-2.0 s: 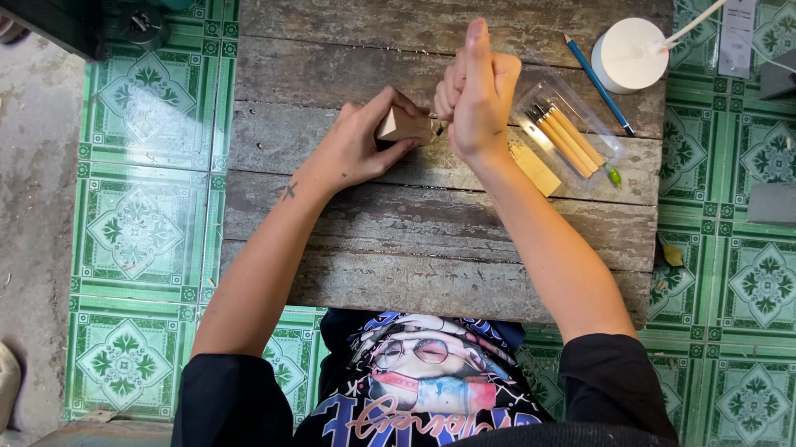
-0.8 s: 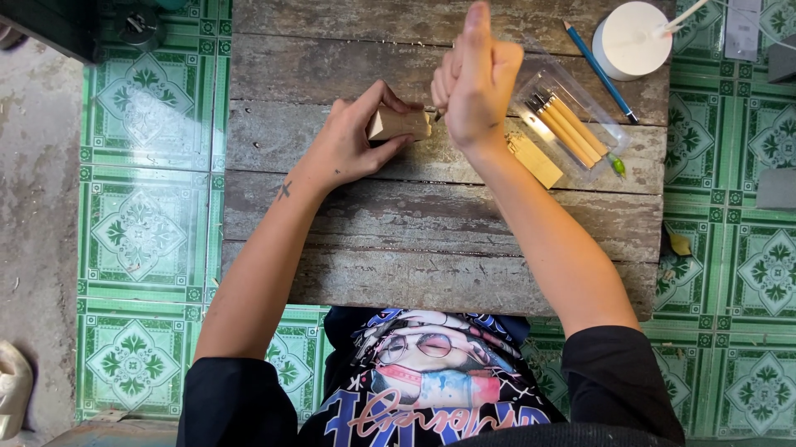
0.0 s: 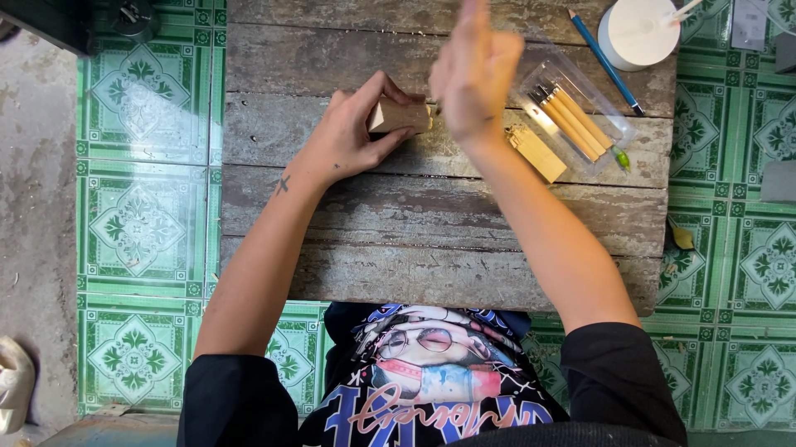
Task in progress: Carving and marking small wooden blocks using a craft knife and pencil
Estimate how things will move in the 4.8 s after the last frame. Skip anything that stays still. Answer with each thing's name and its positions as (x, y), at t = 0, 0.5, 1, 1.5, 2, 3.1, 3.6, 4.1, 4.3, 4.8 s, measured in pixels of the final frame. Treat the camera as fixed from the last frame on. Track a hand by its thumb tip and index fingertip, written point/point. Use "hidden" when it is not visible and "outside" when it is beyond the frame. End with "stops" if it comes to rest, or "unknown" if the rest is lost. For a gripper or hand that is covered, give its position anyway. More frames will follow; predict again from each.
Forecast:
slim tapered wooden block: (399, 117) (398, 117) (398, 118) (399, 117) (396, 118) (414, 125) (415, 130) (424, 148) stops
wood-handled carving knife: (439, 108) (431, 114) (441, 107) (434, 112) (489, 104) (481, 136) (496, 121) (475, 129) stops
left hand: (412, 136)/(399, 107) (410, 136)/(400, 108) (405, 137)/(398, 108) (408, 135)/(397, 108) (392, 136)/(404, 104) (411, 132)/(409, 112) (410, 147)/(413, 120) (417, 162)/(420, 134) stops
right hand: (477, 11)/(456, 78) (458, 22)/(441, 90) (474, 10)/(454, 82) (454, 21)/(441, 85) (489, 88)/(485, 85) (473, 126)/(477, 131) (494, 111)/(495, 116) (478, 125)/(477, 129) (486, 132)/(482, 133) (480, 124)/(476, 133)

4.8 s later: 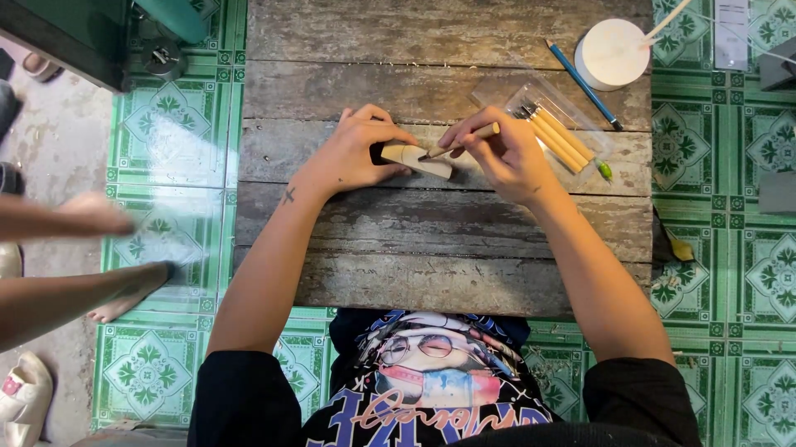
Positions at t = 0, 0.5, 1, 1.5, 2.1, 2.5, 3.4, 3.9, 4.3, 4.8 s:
slim tapered wooden block: (415, 159) (416, 153) (418, 150) (414, 152) (417, 159) (415, 172) (418, 174) (412, 174) (431, 193) (457, 202)
wood-handled carving knife: (461, 140) (470, 142) (469, 149) (492, 148) (487, 159) (491, 149) (468, 145) (495, 174) (509, 211) (491, 224)
left hand: (410, 173)/(412, 145) (404, 159)/(409, 130) (405, 155)/(411, 136) (413, 169)/(422, 137) (426, 176)/(422, 146) (417, 190)/(428, 148) (422, 167)/(414, 166) (398, 185)/(412, 166) (434, 231)/(424, 206) (468, 268)/(475, 236)
right hand: (460, 133)/(457, 142) (467, 132)/(461, 145) (458, 141)/(462, 155) (524, 129)/(483, 154) (507, 123)/(501, 163) (522, 120)/(504, 154) (472, 126)/(459, 150) (494, 181)/(496, 176) (526, 237)/(508, 211) (505, 243)/(490, 215)

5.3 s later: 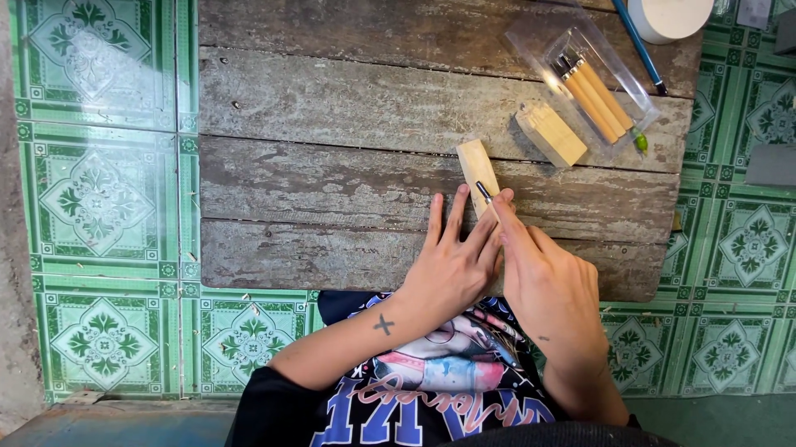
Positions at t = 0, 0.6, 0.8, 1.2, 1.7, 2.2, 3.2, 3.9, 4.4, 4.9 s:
wood-handled carving knife: (494, 207) (490, 205) (489, 204) (489, 204) (488, 206) (487, 206) (484, 202) (482, 200) (479, 188) (487, 233)
left hand: (499, 254)/(509, 213) (495, 255)/(509, 209) (494, 254)/(505, 208) (494, 255)/(506, 206) (494, 251)/(508, 206) (494, 250)/(510, 207) (482, 255)/(509, 210) (481, 258)/(509, 210) (480, 247)/(503, 208) (485, 250)/(501, 215)
right hand: (509, 239)/(492, 199) (507, 245)/(490, 209) (510, 246)/(486, 208) (513, 252)/(488, 209) (505, 256)/(488, 209) (497, 256)/(488, 211) (499, 251)/(482, 209) (499, 242)/(481, 203) (492, 233)/(479, 190) (486, 286)/(474, 232)

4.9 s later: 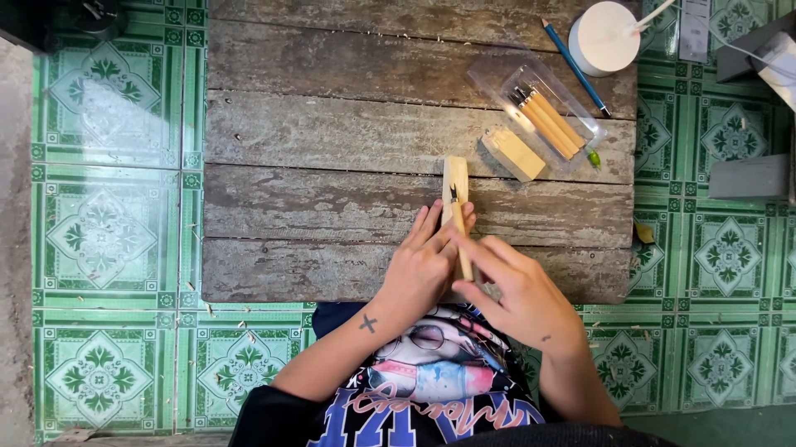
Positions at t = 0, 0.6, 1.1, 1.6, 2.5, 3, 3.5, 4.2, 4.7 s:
slim tapered wooden block: (455, 187) (426, 197) (433, 185) (445, 191) hidden hidden hidden hidden hidden
wood-handled carving knife: (461, 236) (418, 196) (431, 160) (447, 166) (454, 177) hidden hidden hidden hidden
thick wooden block with frayed end: (512, 153) (506, 146) (512, 163) (514, 171) (503, 189) (523, 178) (562, 191) (516, 192) (500, 195)
left hand: (463, 253)/(474, 220) (407, 228)/(419, 220) (415, 201)/(457, 130) (461, 175)/(460, 177) (456, 189)/(470, 185) (439, 189)/(451, 179) (461, 194)/(448, 194) (423, 193)/(452, 189) (431, 196)/(470, 174)
right hand: (462, 282)/(448, 233) (511, 167)/(519, 124) (505, 186)/(521, 148) (509, 186)/(510, 151) (494, 204)/(497, 171) (482, 227)/(493, 157) (501, 216)/(561, 144) (485, 229)/(504, 166) (475, 227)/(494, 177)

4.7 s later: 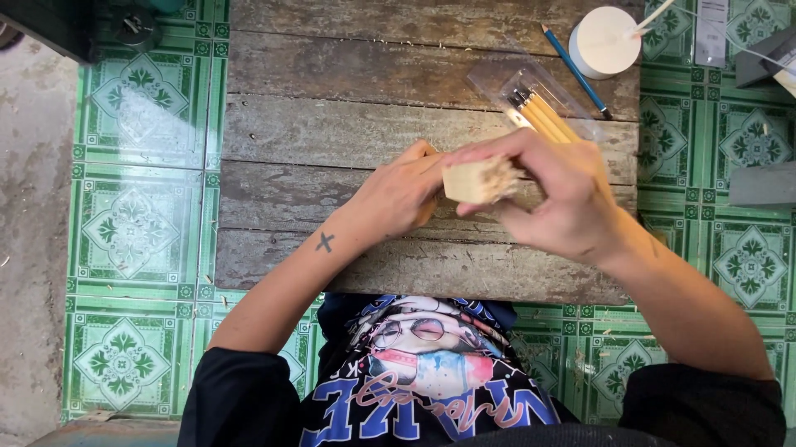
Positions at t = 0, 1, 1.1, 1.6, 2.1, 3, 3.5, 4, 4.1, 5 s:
slim tapered wooden block: hidden hidden hidden (424, 186) (416, 179) (416, 171) (425, 190) (429, 197) stops
wood-handled carving knife: hidden (456, 176) (451, 174) (427, 166) (410, 144) (506, 173) (500, 217) (472, 220) (470, 230) (456, 223)
thick wooden block with frayed end: (481, 180) (601, 204) (477, 198) (549, 169) (476, 155) (492, 150) stops
left hand: (427, 189)/(464, 166) (453, 187)/(449, 189) (438, 192)/(475, 161) (440, 173)/(433, 174) (422, 150)/(426, 154) (421, 181)/(426, 155) (425, 210)/(422, 185) (443, 219)/(425, 191) (445, 221)/(426, 189) (434, 221)/(418, 173)
right hand: (458, 210)/(473, 162) (581, 250)/(610, 155) (464, 206)/(474, 170) (502, 199)/(551, 134) (479, 174)/(478, 134) (525, 185)/(535, 180) (505, 233)/(520, 244) (479, 241)/(470, 210) (473, 244)/(466, 212) (463, 244)/(453, 209)

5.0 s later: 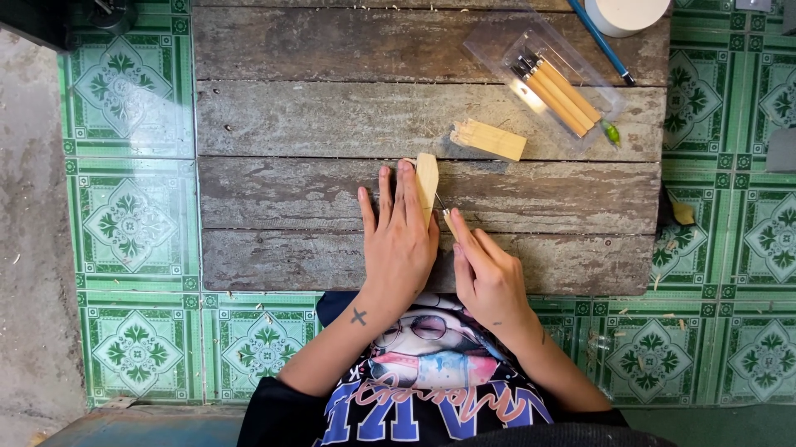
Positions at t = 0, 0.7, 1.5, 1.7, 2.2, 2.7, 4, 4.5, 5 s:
wood-handled carving knife: (450, 222) (446, 221) (448, 221) (447, 222) (446, 220) (444, 216) (441, 199) (446, 213) (443, 211)
right hand: (458, 245)/(446, 208) (452, 251)/(448, 209) (456, 249)/(452, 209) (454, 247)/(451, 206) (451, 249)/(448, 209) (450, 244)/(447, 208) (448, 224)/(447, 183) (450, 249)/(457, 211) (448, 243)/(451, 210)

